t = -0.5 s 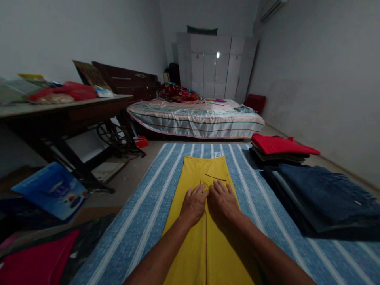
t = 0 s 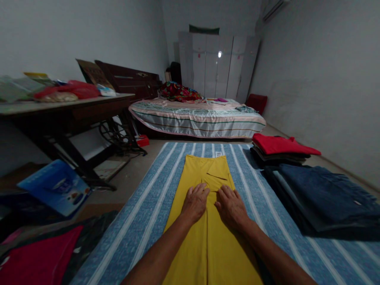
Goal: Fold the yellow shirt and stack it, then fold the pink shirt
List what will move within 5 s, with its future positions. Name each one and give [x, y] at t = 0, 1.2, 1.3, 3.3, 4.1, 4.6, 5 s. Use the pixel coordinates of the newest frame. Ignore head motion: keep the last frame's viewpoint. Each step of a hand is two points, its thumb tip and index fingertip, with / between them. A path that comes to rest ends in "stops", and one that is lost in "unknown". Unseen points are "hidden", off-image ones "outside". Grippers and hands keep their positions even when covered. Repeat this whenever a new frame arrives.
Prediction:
yellow shirt: [208, 226] [207, 220] [207, 219] [208, 219] [208, 217] [208, 208] [207, 206]
left hand: [204, 195]/[210, 193] [215, 200]/[217, 187] [215, 200]/[215, 185] [215, 200]/[215, 187] [215, 199]/[217, 193] stops
right hand: [218, 203]/[217, 192] [220, 198]/[219, 186] [220, 198]/[219, 186] [222, 181]/[221, 186] [219, 185]/[220, 190] [213, 175]/[213, 177] [216, 171]/[216, 172]

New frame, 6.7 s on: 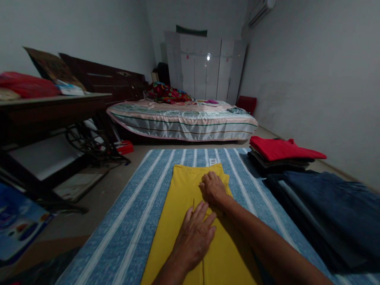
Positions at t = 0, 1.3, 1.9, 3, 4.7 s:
yellow shirt: [204, 233] [204, 234] [204, 234] [204, 235] [203, 221]
right hand: [202, 183]/[204, 180] [223, 175]/[223, 175] [222, 177]/[225, 175] [218, 179]/[213, 171] [224, 187]/[224, 190]

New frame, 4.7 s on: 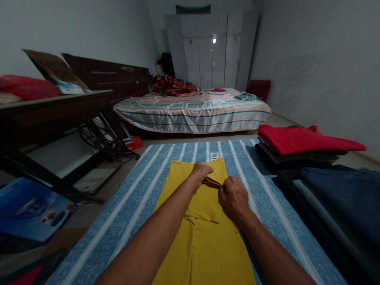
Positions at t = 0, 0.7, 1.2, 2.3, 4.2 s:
yellow shirt: [199, 225] [199, 226] [199, 228] [199, 231] outside
right hand: [224, 187]/[224, 190] [221, 187]/[220, 190] [228, 182]/[224, 187] [230, 183]/[227, 182] unknown

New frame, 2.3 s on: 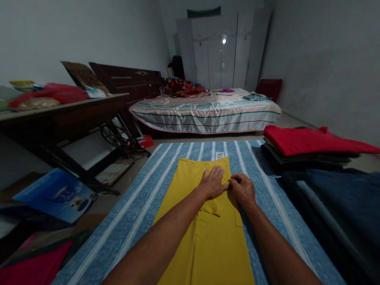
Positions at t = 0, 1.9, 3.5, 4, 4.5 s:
yellow shirt: [202, 223] outside outside hidden outside
right hand: [233, 181]/[230, 180] outside outside unknown

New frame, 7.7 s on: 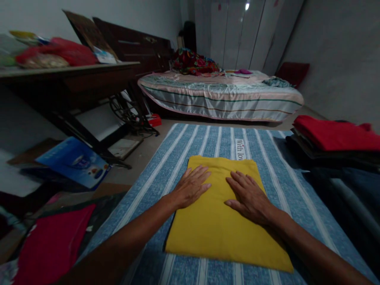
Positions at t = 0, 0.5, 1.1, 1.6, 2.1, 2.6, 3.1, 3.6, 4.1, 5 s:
yellow shirt: [223, 207] [222, 210] [224, 212] [225, 208] [223, 206] [224, 199] [222, 198] [234, 257] outside outside
left hand: [209, 186]/[211, 175] [200, 195]/[202, 194] [198, 200]/[200, 199] [221, 208]/[221, 188] [227, 214]/[225, 188] [215, 260]/[219, 221] [191, 242]/[208, 229] outside outside outside
right hand: [226, 202]/[226, 181] [228, 202]/[227, 182] [229, 203]/[228, 182] [226, 202]/[227, 180] [225, 202]/[226, 180] [233, 251]/[227, 219] [253, 242]/[244, 230] outside outside outside

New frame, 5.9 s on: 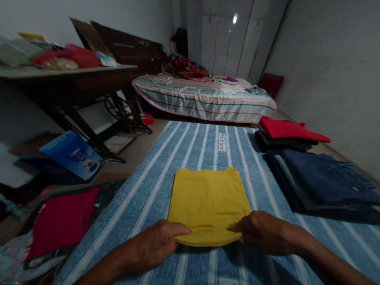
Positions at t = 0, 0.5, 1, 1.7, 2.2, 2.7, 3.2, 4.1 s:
yellow shirt: [209, 205] [210, 220] [210, 218] [212, 207] [210, 166] [207, 170] stops
left hand: [173, 244]/[190, 242] [173, 197]/[173, 196] [188, 179]/[185, 180] [186, 168]/[189, 164] [191, 144]/[189, 143] [188, 145]/[188, 142] [197, 153]/[202, 151] [196, 157]/[200, 155]
right hand: [245, 243]/[234, 243] [241, 186]/[241, 186] [231, 177]/[233, 180] [242, 175]/[237, 165] [231, 147]/[231, 144] [218, 147]/[220, 147] [219, 147]/[220, 147] [217, 146]/[216, 147]

